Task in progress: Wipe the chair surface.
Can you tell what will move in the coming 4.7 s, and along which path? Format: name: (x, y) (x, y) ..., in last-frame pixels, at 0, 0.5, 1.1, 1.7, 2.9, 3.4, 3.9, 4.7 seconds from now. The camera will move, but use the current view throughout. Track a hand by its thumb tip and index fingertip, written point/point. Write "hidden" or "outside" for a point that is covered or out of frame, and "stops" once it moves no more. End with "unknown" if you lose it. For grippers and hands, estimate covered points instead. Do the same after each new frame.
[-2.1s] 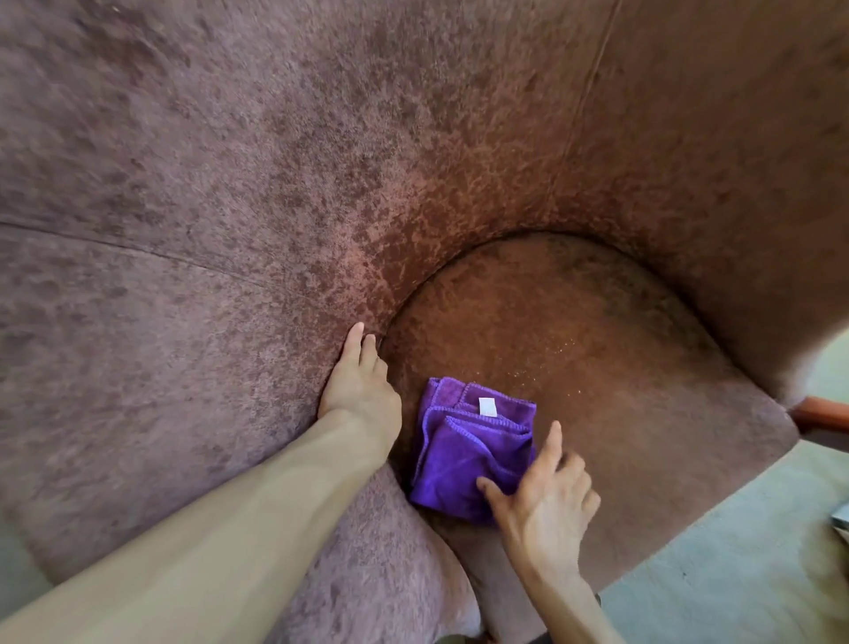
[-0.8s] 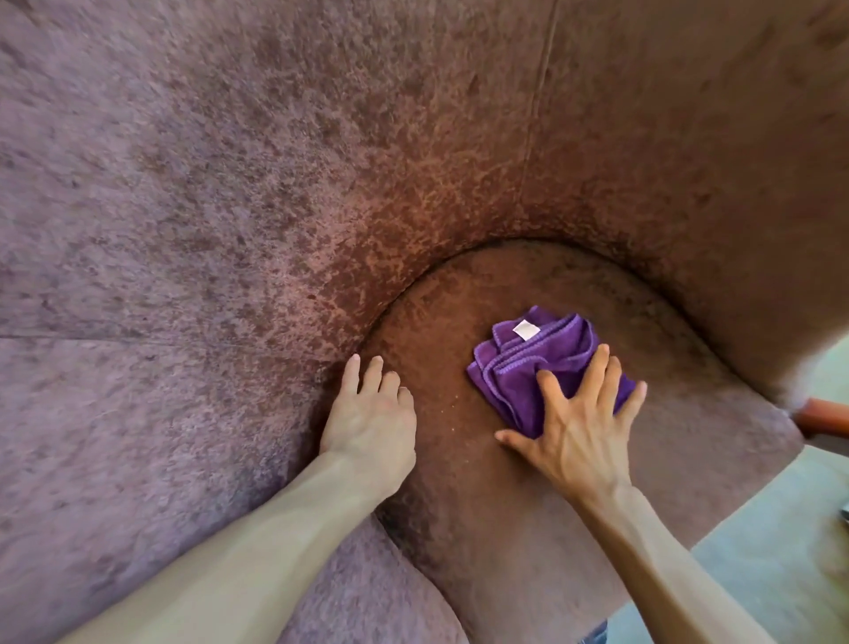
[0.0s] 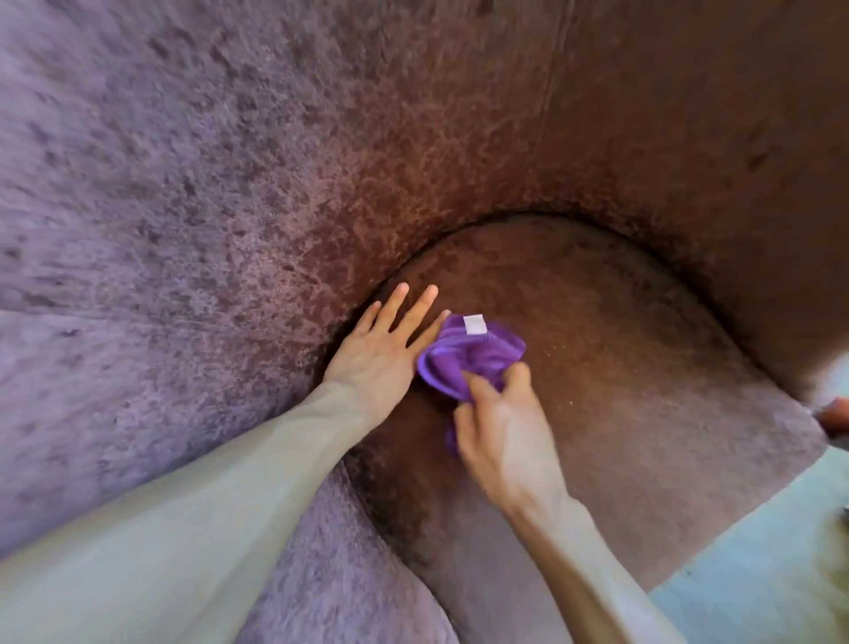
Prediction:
purple cleaning rag: (470, 364) (456, 368) (488, 351) (465, 445) (551, 331) (572, 382) (540, 377) (416, 411)
left hand: (411, 351)/(445, 304) (403, 356)/(438, 320) (376, 357)/(442, 317) (405, 374)/(441, 315) (439, 341)/(502, 286) (433, 337)/(503, 286) (420, 317)/(483, 272) (389, 338)/(444, 291)
right hand: (467, 403)/(461, 381) (459, 394)/(453, 387) (477, 383)/(481, 397) (457, 487)/(468, 488) (537, 379)/(538, 368) (577, 417)/(572, 412) (534, 421)/(526, 413) (431, 462)/(414, 437)

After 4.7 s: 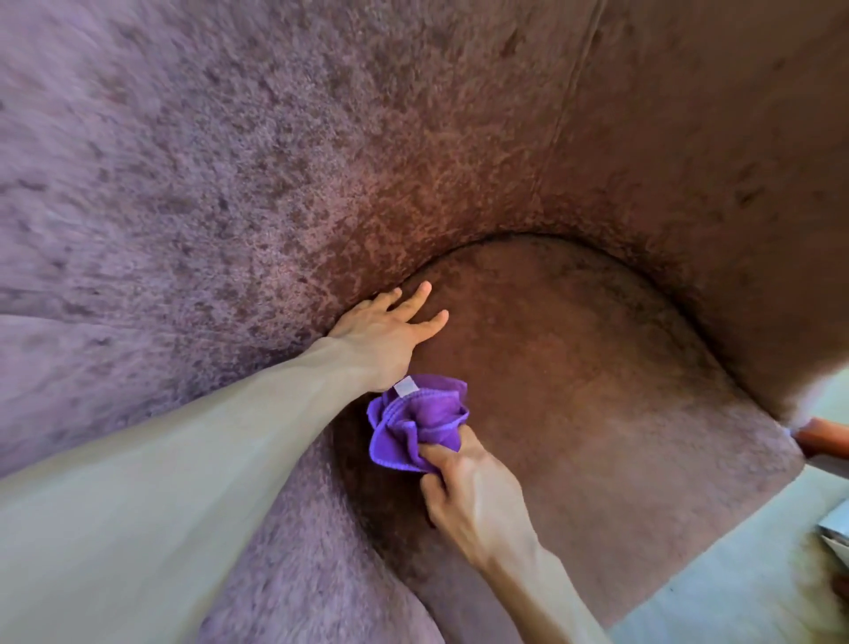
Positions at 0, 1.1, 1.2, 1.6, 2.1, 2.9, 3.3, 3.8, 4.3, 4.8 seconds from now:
purple cleaning rag: (417, 424) (571, 354) (515, 393) (467, 391) (447, 437) (592, 427) (549, 408) (439, 411) (514, 385) (458, 455)
left hand: (391, 350)/(445, 306) (402, 353)/(447, 309) (402, 351)/(447, 310) (396, 354)/(445, 311) (373, 375)/(446, 334) (442, 387)/(508, 350) (442, 379)/(508, 347) (393, 368)/(450, 332) stops
right hand: (431, 474)/(413, 449) (558, 371)/(540, 379) (501, 418)/(491, 434) (438, 437)/(436, 429) (442, 476)/(446, 473) (592, 467)/(585, 462) (538, 440)/(526, 445) (424, 470)/(422, 455) (515, 438)/(519, 418) (437, 500)/(442, 491)

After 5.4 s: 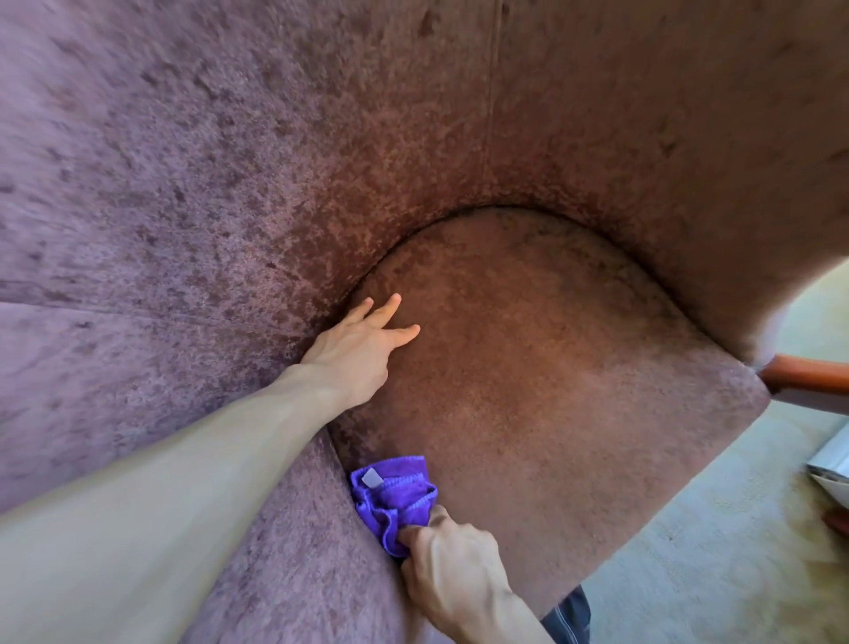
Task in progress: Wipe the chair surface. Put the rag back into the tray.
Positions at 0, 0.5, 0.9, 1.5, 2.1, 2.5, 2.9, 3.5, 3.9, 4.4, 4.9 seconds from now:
purple cleaning rag: (394, 501) (436, 428) (551, 355) (505, 420) hidden hidden hidden hidden hidden hidden hidden
left hand: (366, 352)/(420, 318) (364, 367)/(418, 330) (372, 365)/(420, 331) (506, 383)/(505, 415) unknown
right hand: (410, 556)/(400, 538) (474, 451)/(462, 443) (538, 399)/(534, 383) (493, 437)/(498, 351) unknown

